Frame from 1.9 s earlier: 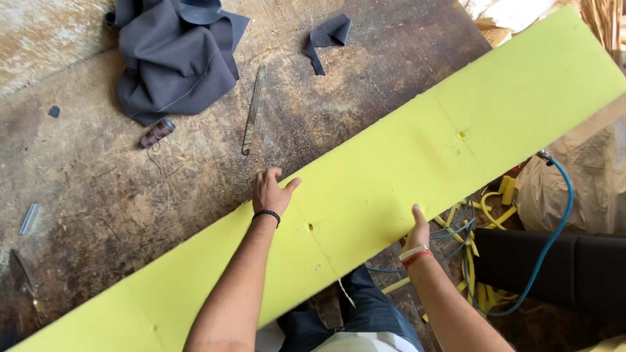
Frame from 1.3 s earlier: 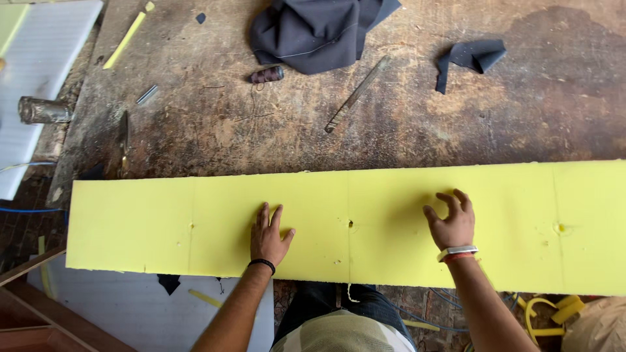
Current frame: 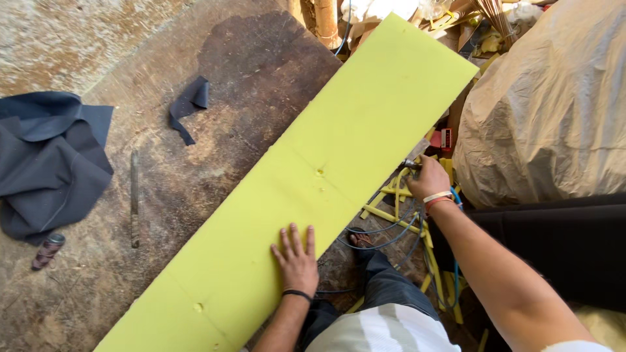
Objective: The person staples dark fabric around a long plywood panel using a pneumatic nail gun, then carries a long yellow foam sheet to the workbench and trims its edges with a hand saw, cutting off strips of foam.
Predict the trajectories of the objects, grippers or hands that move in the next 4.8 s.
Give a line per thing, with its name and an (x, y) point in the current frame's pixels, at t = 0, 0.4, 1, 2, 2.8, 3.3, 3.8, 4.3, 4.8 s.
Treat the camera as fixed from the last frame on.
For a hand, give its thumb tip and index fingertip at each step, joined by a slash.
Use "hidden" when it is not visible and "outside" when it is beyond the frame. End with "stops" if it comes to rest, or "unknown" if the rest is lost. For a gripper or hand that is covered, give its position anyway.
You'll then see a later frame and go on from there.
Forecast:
long yellow foam-covered panel: (215, 291) (207, 276) (203, 290) stops
blue pneumatic staple gun with hose: (415, 164) (407, 159) (514, 69) (227, 114) stops
left hand: (310, 258)/(308, 223) (290, 261)/(288, 214) (320, 250)/(305, 220) (265, 242)/(236, 237) outside outside (211, 345)/(210, 338) (225, 310)/(221, 310) (291, 291)/(295, 284)
right hand: (404, 176)/(419, 158) (420, 176)/(431, 173) (513, 112)/(528, 119) (227, 172)/(215, 162) (206, 307)/(184, 284) (242, 335)/(222, 302) (241, 314)/(236, 305) (285, 297)/(287, 291) (290, 262)/(284, 236)

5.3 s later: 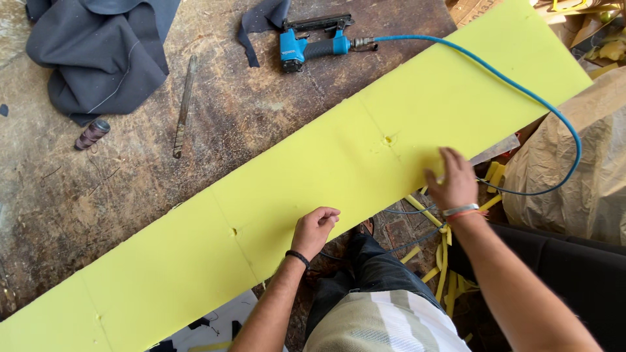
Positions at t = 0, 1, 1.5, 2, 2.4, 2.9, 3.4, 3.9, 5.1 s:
flat metal saw blade: (185, 106) (185, 106) (185, 106) (185, 106) (185, 106) (185, 106) (185, 106) (185, 106) outside
left hand: (334, 218)/(337, 214) (390, 181)/(390, 182) (369, 162)/(363, 157) (310, 200)/(307, 202) (191, 323)/(200, 325) (118, 317)/(113, 317) (117, 300)/(114, 300) (152, 299)/(157, 300) outside
right hand: (429, 170)/(448, 147) (408, 172)/(411, 172) (468, 212)/(474, 216) (374, 169)/(384, 186) (258, 198)/(269, 197) (198, 276)/(210, 267) (205, 263)/(213, 261) (182, 150)/(184, 128) outside

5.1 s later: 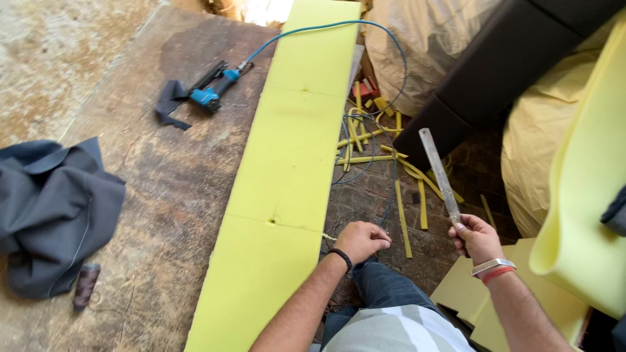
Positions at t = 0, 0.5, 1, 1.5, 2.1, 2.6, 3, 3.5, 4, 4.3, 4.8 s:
long yellow foam-covered panel: (274, 215) (274, 215) (274, 215) (274, 215) (274, 215) (317, 106) (316, 94) (319, 83) stops
flat metal saw blade: (441, 181) (451, 134) (428, 82) (386, 33) (359, 6) (380, 23) (408, 32) (379, 35) (362, 34) (358, 19) (354, 33)
left hand: (388, 248)/(386, 232) (401, 189)/(396, 184) (353, 138)/(351, 138) (282, 56)/(280, 48) (272, 45)/(269, 42) (303, 29)/(287, 23) (321, 38)/(304, 23) (347, 61)/(335, 44) (341, 64)/(330, 45) stops
right hand: (455, 223)/(450, 219) (461, 173)/(455, 170) (444, 119)/(438, 114) (409, 52)/(405, 51) (384, 27)/(383, 27) (397, 60)/(395, 59) (408, 82)/(406, 80) (379, 76)/(376, 78) (362, 76)/(357, 79) (357, 64)/(352, 67) (354, 80)/(351, 84)

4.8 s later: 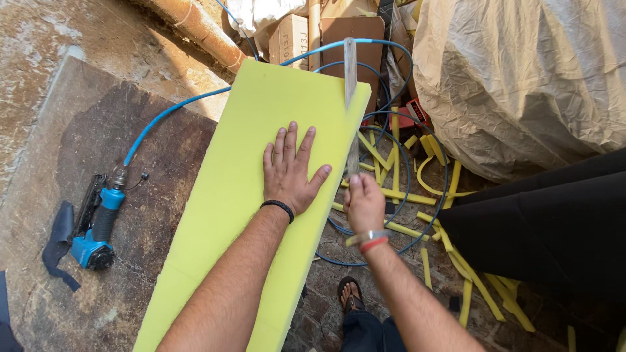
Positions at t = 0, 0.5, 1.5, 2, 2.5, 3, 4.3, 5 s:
flat metal saw blade: (351, 112) (333, 193) (305, 307) (290, 302) (273, 310) outside outside outside
left hand: (327, 169)/(309, 130) (328, 158)/(308, 121) (286, 271)/(277, 231) (265, 328)/(252, 291) outside outside outside outside
right hand: (353, 191)/(345, 197) (337, 264)/(332, 271) outside outside outside outside outside outside

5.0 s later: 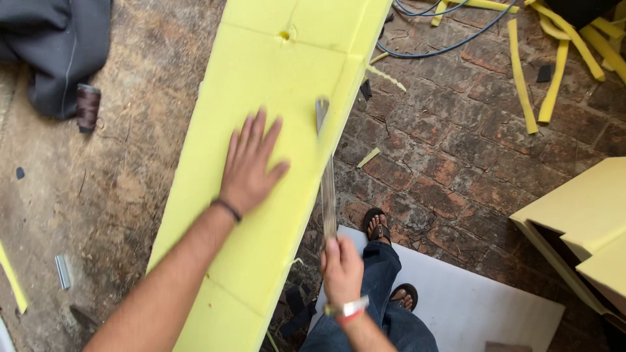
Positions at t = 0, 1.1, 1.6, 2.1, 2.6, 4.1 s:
flat metal saw blade: (327, 174) (297, 202) (288, 257) (280, 327) (274, 345) outside
left hand: (287, 162)/(276, 120) (270, 211)/(262, 176) (273, 198)/(259, 158) (259, 325)/(250, 286) outside/(229, 317) outside/(235, 320)
right hand: (330, 234)/(323, 236) (297, 285)/(293, 293) (285, 328)/(280, 333) outside outside outside

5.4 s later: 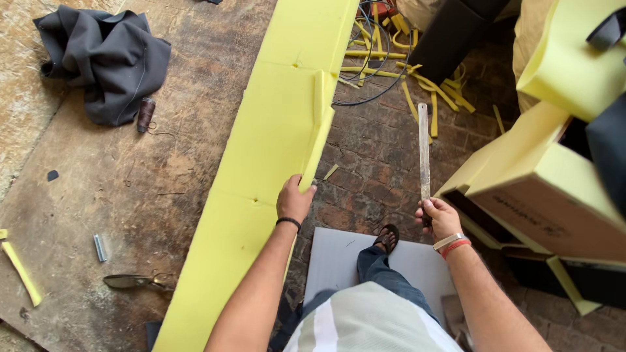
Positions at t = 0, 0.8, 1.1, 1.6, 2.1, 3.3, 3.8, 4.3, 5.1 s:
long yellow foam-covered panel: (289, 108) (289, 108) (289, 108) (289, 108) (289, 108) (289, 108) (289, 108) (279, 93) (300, 80)
flat metal saw blade: (424, 158) (458, 21) outside outside outside (274, 10) (223, 57) (223, 105) (238, 66)
bunch of yellow foam strips: (318, 142) (369, 86) (359, 89) (427, 89) (404, 85) stops
left hand: (313, 187)/(299, 176) (350, 78)/(348, 63) (352, 68)/(355, 59) outside (371, 20)/(365, 23) (333, 113)/(336, 119) (308, 129)/(314, 144) (291, 117)/(303, 134) (307, 115)/(305, 132)
right hand: (426, 201)/(421, 204) (462, 69)/(455, 74) (469, 28)/(462, 32) outside outside (307, 35)/(308, 38) (259, 60)/(260, 70) (225, 102)/(224, 106) (241, 63)/(245, 69)

